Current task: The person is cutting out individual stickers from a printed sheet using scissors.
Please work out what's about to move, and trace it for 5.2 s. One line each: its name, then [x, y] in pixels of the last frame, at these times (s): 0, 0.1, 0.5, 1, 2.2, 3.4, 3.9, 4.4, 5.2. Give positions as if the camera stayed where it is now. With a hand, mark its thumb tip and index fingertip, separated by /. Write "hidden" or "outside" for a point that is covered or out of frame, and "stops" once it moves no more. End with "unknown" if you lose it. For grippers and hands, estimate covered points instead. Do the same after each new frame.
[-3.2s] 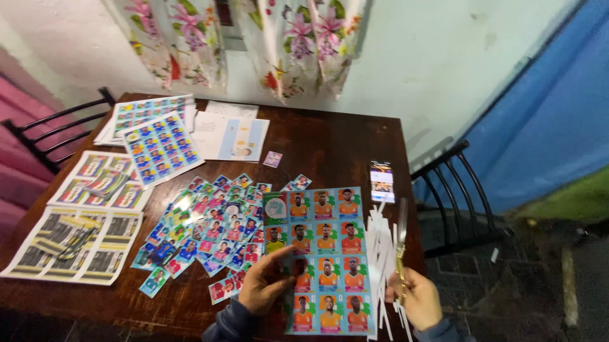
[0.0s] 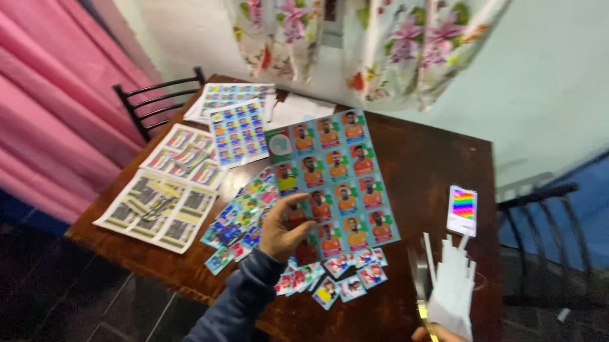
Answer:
sticker sheet of orange-shirted players: [333, 185] [340, 183] [382, 201] [354, 215] [332, 216] [333, 215] [334, 215] [333, 214] [335, 222]
gold-handled scissors: hidden [414, 312] [426, 319] [402, 315] [379, 305] stops
left hand: [313, 225]/[306, 199] [319, 224]/[312, 196] [350, 244]/[349, 212] [330, 251]/[327, 220] [312, 249]/[308, 222] [313, 248]/[310, 221] [312, 249]/[310, 221] [312, 249]/[309, 221] [315, 252]/[312, 226]

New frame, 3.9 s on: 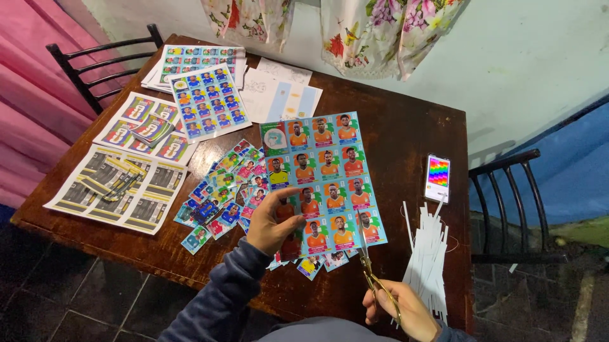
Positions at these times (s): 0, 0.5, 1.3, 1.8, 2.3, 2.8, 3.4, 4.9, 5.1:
sticker sheet of orange-shirted players: [323, 184] [322, 183] [323, 191] [330, 207] [337, 222] [338, 222] [341, 233] [346, 244] [348, 248]
gold-handled scissors: [367, 269] [368, 268] [367, 269] [368, 274] [374, 282] [373, 283] [376, 278] [375, 269] [377, 265]
left hand: [302, 219]/[298, 191] [302, 219]/[297, 191] [304, 223]/[300, 196] [308, 235]/[305, 208] [315, 249]/[313, 223] [315, 249]/[313, 222] [320, 258]/[319, 232] [324, 270]/[325, 242] [325, 273]/[327, 245]
right hand: [377, 288]/[369, 303] [374, 290]/[368, 304] [368, 298]/[369, 309] [375, 292]/[371, 309] [374, 289]/[369, 306] [370, 292]/[369, 307] [372, 281]/[361, 291] [369, 273]/[357, 278] [370, 267]/[358, 271]

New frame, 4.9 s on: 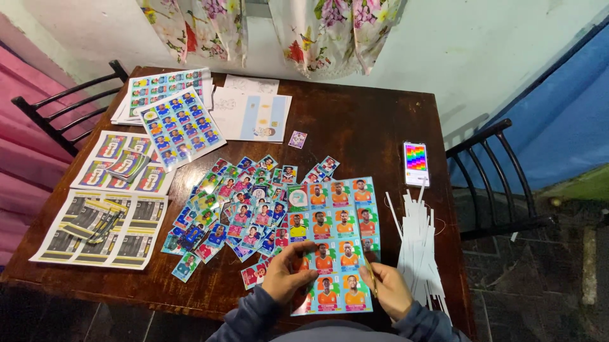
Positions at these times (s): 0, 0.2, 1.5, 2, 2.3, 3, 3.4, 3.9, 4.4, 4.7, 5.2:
sticker sheet of orange-shirted players: [333, 245] [336, 248] [338, 249] [317, 235] [287, 237] [282, 239] [281, 237] [278, 220] [272, 156] [306, 174] [328, 188]
gold-handled scissors: [367, 264] [369, 260] [369, 247] [393, 206] [428, 168] [428, 162] [443, 162] [385, 253] [369, 288] [362, 282] [374, 280]
strip of four orange player stickers: hidden hidden [372, 235] [361, 265] stops
left hand: [315, 274]/[313, 246] [317, 277]/[315, 249] [322, 273]/[323, 247] [308, 259]/[306, 235] [280, 261]/[274, 238] [277, 263]/[269, 241] [276, 261]/[268, 241] [275, 247]/[271, 234] [279, 210]/[270, 182] [308, 224]/[298, 190] [322, 238]/[316, 203]
right hand: [361, 269]/[351, 276] [362, 263]/[352, 269] [361, 248]/[356, 255] [388, 217]/[393, 216] [428, 185]/[434, 179] [426, 181]/[427, 177] [431, 182]/[432, 181] [387, 279]/[386, 279] [375, 314]/[376, 310] [368, 313]/[368, 314] [378, 305]/[374, 313]

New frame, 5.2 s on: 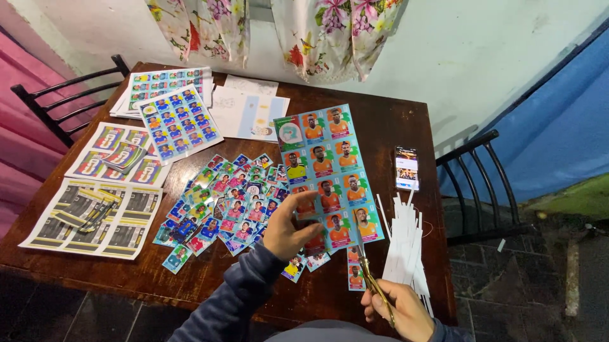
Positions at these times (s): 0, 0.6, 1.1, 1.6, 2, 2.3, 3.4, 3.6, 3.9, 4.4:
sticker sheet of orange-shirted players: [327, 181] [327, 180] [327, 181] [327, 181] [326, 182] [326, 182] [337, 213] stops
left hand: [320, 228]/[316, 194] [320, 228]/[316, 195] [321, 228]/[318, 194] [321, 228]/[317, 196] [320, 228]/[316, 196] [320, 228]/[315, 196] [328, 258]/[323, 219] stops
right hand: [371, 296]/[367, 304] [371, 295]/[366, 304] [369, 295]/[366, 303] [369, 296]/[367, 306] [367, 297]/[368, 307] [366, 297]/[369, 307] [364, 285]/[360, 297] [364, 286]/[359, 296] stops

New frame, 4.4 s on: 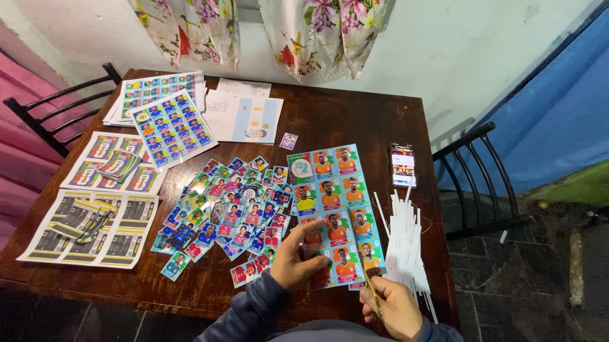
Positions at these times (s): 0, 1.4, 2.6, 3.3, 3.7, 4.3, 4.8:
sticker sheet of orange-shirted players: [335, 216] [344, 246] [345, 246] [348, 254] stops
gold-handled scissors: [367, 279] [370, 273] [370, 274] [375, 265] stops
left hand: [328, 260]/[323, 223] [330, 261]/[329, 232] [329, 262]/[328, 233] [335, 269]/[337, 240] stops
right hand: [362, 290]/[363, 302] [365, 278]/[354, 283] [362, 283]/[356, 287] [367, 267]/[357, 269] stops

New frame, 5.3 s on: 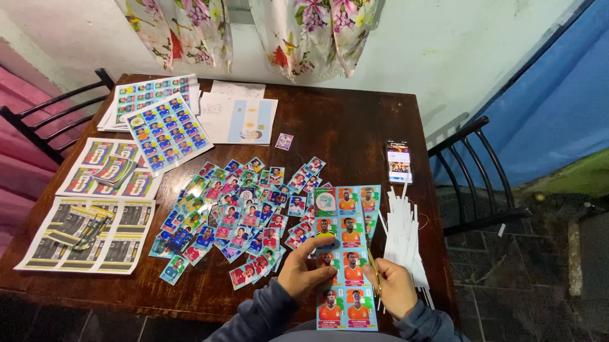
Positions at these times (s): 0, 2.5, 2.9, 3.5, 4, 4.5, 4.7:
sticker sheet of orange-shirted players: [344, 256] [292, 196] [328, 221] [359, 229] [353, 232] [361, 245] [360, 246]
gold-handled scissors: [372, 260] hidden [395, 274] [406, 293] [397, 289] stops
left hand: [334, 271]/[335, 242] [304, 239]/[293, 212] [331, 239]/[322, 201] [358, 249]/[355, 207] [354, 252]/[347, 211] [362, 265]/[357, 223] [362, 266]/[357, 224]

